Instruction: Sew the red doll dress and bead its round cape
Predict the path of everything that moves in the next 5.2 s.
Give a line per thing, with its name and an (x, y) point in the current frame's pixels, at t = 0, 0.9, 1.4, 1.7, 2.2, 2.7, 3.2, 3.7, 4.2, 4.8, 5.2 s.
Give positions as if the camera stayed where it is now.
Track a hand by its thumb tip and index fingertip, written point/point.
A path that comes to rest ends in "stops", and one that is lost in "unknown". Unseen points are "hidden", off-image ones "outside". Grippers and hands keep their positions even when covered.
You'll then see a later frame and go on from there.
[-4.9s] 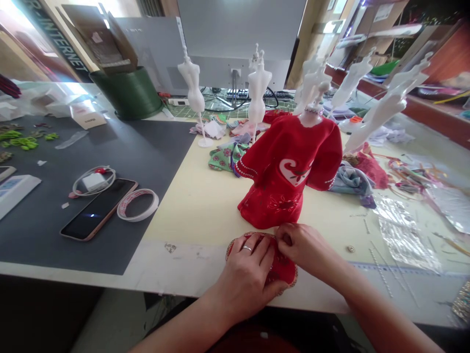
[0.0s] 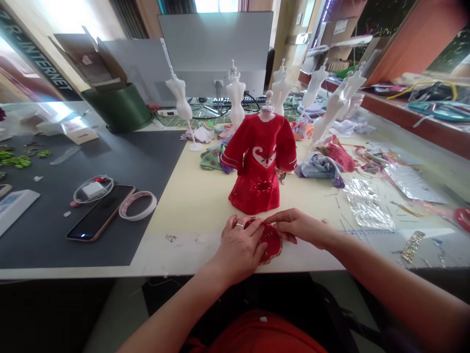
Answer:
right hand: (277, 230)/(261, 226) (279, 233)/(262, 225) (278, 232)/(262, 226) (279, 226)/(267, 227) (278, 231)/(267, 230) stops

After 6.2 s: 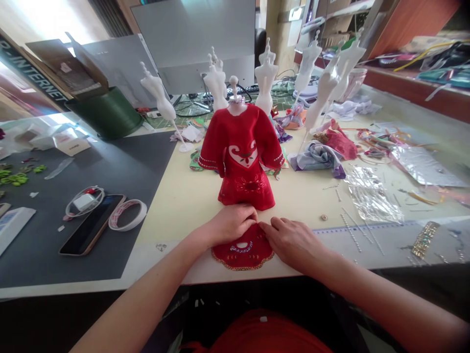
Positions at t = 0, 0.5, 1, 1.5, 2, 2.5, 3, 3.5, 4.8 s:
left hand: (254, 220)/(256, 224) (252, 218)/(256, 223) (250, 219)/(257, 223) (248, 217)/(257, 222) (245, 215)/(257, 220) (244, 216)/(258, 220) (245, 215)/(256, 216) (248, 235)/(256, 228) (261, 249)/(259, 222)
right hand: (272, 234)/(263, 229) (264, 224)/(256, 226) (266, 225)/(257, 226) (264, 224)/(257, 224) (259, 219)/(257, 221) (259, 218)/(256, 220) (261, 221)/(258, 225) (264, 221)/(262, 228) (264, 223)/(265, 226)

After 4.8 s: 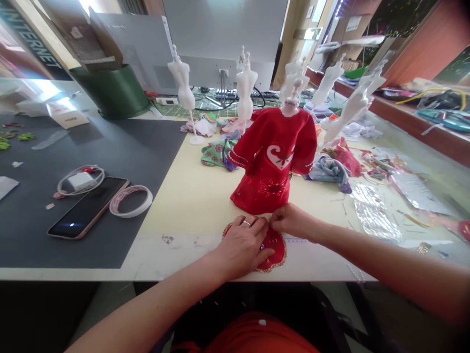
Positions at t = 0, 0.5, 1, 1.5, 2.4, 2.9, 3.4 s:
left hand: (274, 251)/(272, 224) (272, 246)/(272, 227) (273, 247)/(272, 227) (275, 249)/(272, 229) (250, 255)/(253, 230) (233, 255)/(235, 240) (244, 262)/(245, 242)
right hand: (276, 226)/(278, 230) (275, 225)/(281, 228) (275, 226)/(282, 231) (279, 228)/(285, 235) (289, 234)/(279, 232) (290, 243)/(284, 245) (299, 240)/(289, 229)

